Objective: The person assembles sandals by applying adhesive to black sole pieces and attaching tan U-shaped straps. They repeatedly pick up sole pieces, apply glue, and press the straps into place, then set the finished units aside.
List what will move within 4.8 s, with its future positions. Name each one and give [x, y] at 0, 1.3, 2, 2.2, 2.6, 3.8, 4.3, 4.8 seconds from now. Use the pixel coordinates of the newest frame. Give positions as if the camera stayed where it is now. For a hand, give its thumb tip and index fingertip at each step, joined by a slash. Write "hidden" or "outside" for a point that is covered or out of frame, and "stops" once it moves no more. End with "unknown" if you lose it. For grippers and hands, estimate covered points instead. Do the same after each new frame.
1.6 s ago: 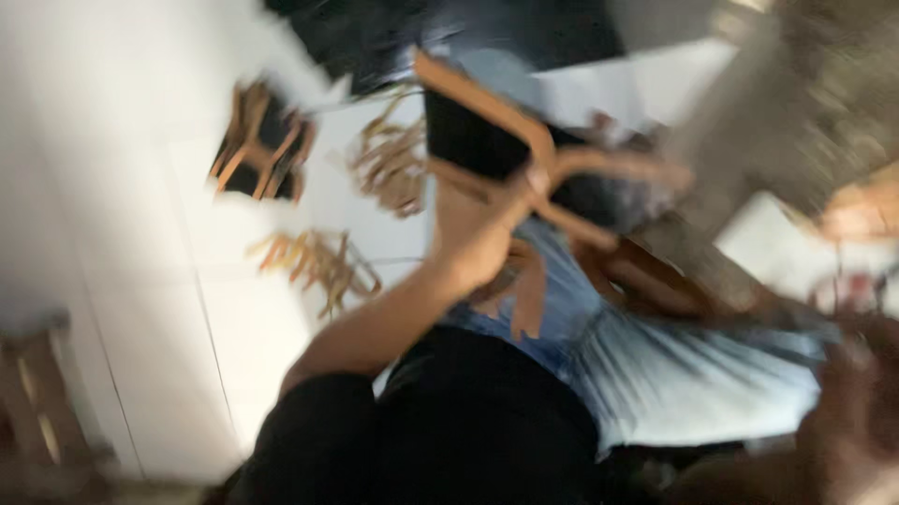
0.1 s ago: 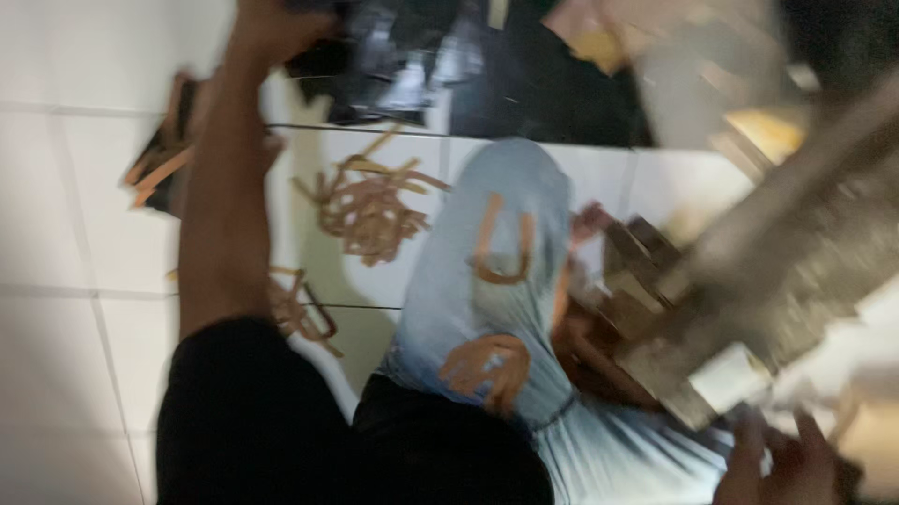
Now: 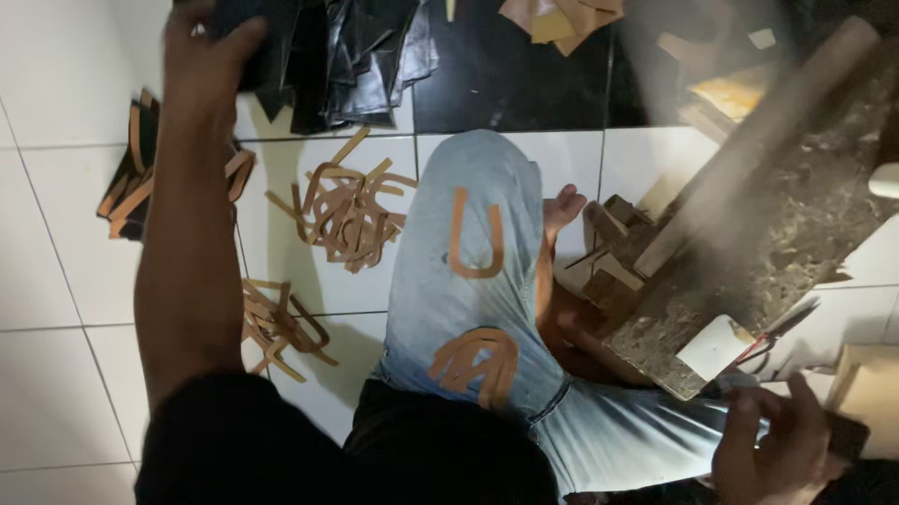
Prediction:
glossy black sole piece: [253, 42] [717, 298] [775, 319] [786, 349] [783, 359] [778, 351] [774, 338] [755, 327]
left hand: [258, 21]/outside [722, 292]/[730, 284] [784, 323]/[788, 307] [792, 354]/[800, 338] [787, 370]/[796, 355] [782, 355]/[788, 323] [782, 330]/[785, 286] [766, 297]/[771, 266]
right hand: [748, 403]/[793, 394] outside outside outside/[869, 354] [852, 433]/[818, 388] [752, 422]/[740, 390] [748, 438]/[735, 398] [712, 454]/[708, 419]

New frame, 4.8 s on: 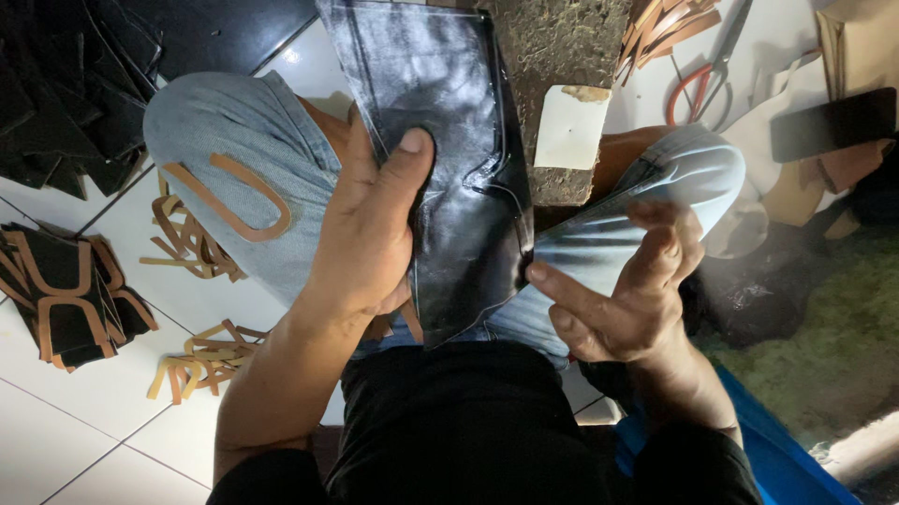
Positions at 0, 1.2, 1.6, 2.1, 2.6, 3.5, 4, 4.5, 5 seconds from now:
glossy black sole piece: [457, 168] [438, 156] [426, 128] [448, 124] [476, 163] [485, 181] [480, 179] [469, 156] [445, 140]
left hand: [415, 140]/[425, 91] [427, 236]/[417, 141] [434, 209]/[408, 103] [447, 210]/[426, 81] [459, 246]/[445, 118] [477, 268]/[450, 133] [472, 257]/[443, 121] [464, 242]/[419, 104] [447, 215]/[375, 86]
right hand: [555, 304]/[535, 271] outside outside outside/[640, 19] [639, 101]/[586, 81] [543, 240]/[517, 204] [542, 232]/[513, 203] [547, 234]/[525, 209] [561, 282]/[536, 250]

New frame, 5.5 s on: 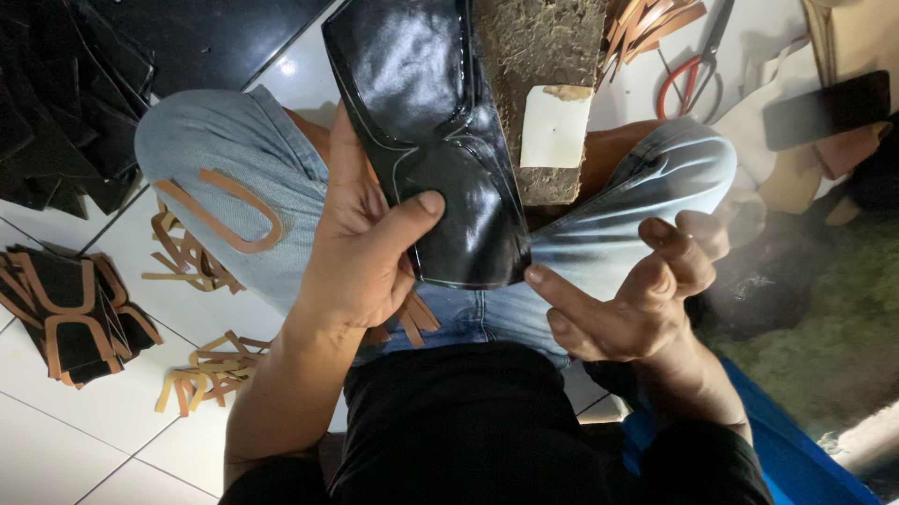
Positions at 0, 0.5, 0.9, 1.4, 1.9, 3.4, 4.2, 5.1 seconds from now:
glossy black sole piece: [433, 137] [427, 109] [503, 108] [508, 91] stops
tan U-shaped strap: hidden hidden hidden hidden [360, 293] [382, 283] [527, 157] [505, 110]
left hand: [438, 200]/[379, 75] [463, 184]/[386, 105] [408, 128]/[401, 71] [458, 64]/outside [271, 247]/[224, 237] [357, 298]/[349, 294] [490, 180]/[493, 178] [472, 144]/[453, 140]
right hand: [548, 307]/[534, 272] [555, 243]/[653, 147] [575, 198]/[677, 130] [518, 264]/[606, 210] [521, 285]/[563, 236] [501, 279]/[523, 238] [579, 174]/[628, 99] [555, 133]/[610, 41]

